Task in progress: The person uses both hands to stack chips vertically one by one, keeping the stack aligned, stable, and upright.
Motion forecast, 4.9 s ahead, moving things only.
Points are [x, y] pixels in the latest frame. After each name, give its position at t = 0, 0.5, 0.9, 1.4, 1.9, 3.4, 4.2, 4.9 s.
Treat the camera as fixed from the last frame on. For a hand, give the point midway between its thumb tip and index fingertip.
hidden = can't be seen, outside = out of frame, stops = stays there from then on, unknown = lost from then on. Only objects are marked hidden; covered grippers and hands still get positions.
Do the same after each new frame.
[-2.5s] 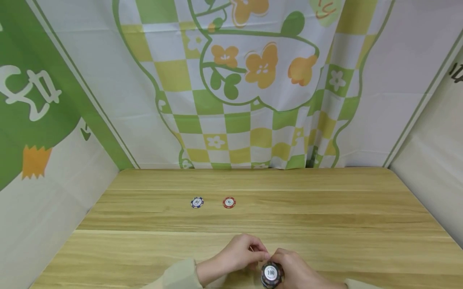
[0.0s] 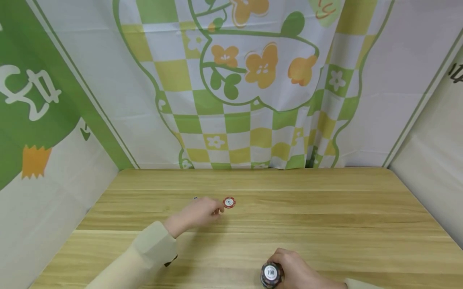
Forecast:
blue poker chip: hidden hidden hidden [199, 202] [199, 202] [199, 206] [207, 214] [218, 224]
left hand: [215, 212] [207, 202] [201, 200] [198, 200] [196, 200] [195, 202] [202, 211] [213, 223]

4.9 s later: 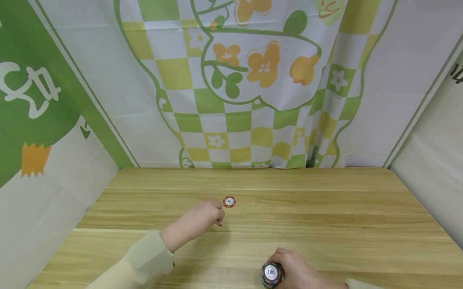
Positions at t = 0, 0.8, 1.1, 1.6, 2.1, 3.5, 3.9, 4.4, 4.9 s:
blue poker chip: [218, 223] [229, 236] [233, 243] [239, 251] [244, 255] [262, 262] [264, 266] [269, 269] [272, 272]
left hand: [214, 223] [224, 236] [229, 241] [237, 244] [243, 246] [255, 252] [257, 255] [260, 261] [262, 261]

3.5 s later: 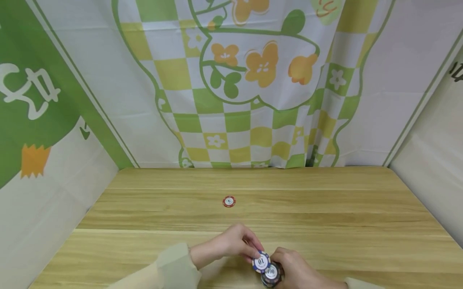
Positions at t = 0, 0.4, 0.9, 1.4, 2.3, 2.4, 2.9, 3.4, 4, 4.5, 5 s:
blue poker chip: [261, 262] [264, 265] [268, 269] [272, 271] stops
left hand: [254, 251] [256, 255] [259, 260] [261, 261] [248, 239] [247, 237] [237, 218] [232, 208] [230, 204] [226, 205] [224, 204]

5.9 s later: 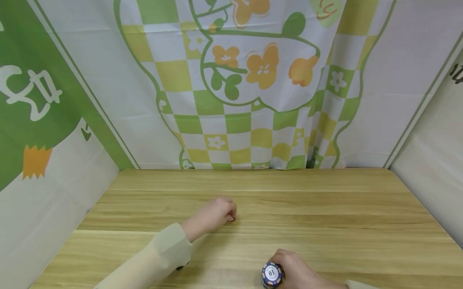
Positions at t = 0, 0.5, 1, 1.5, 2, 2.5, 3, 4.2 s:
red poker chip: [231, 219] [238, 231] [245, 243] [248, 252] [253, 257] [257, 261] [265, 267] [272, 271]
left hand: [227, 216] [234, 228] [242, 241] [245, 248] [250, 248] [252, 251] [257, 257] [263, 260]

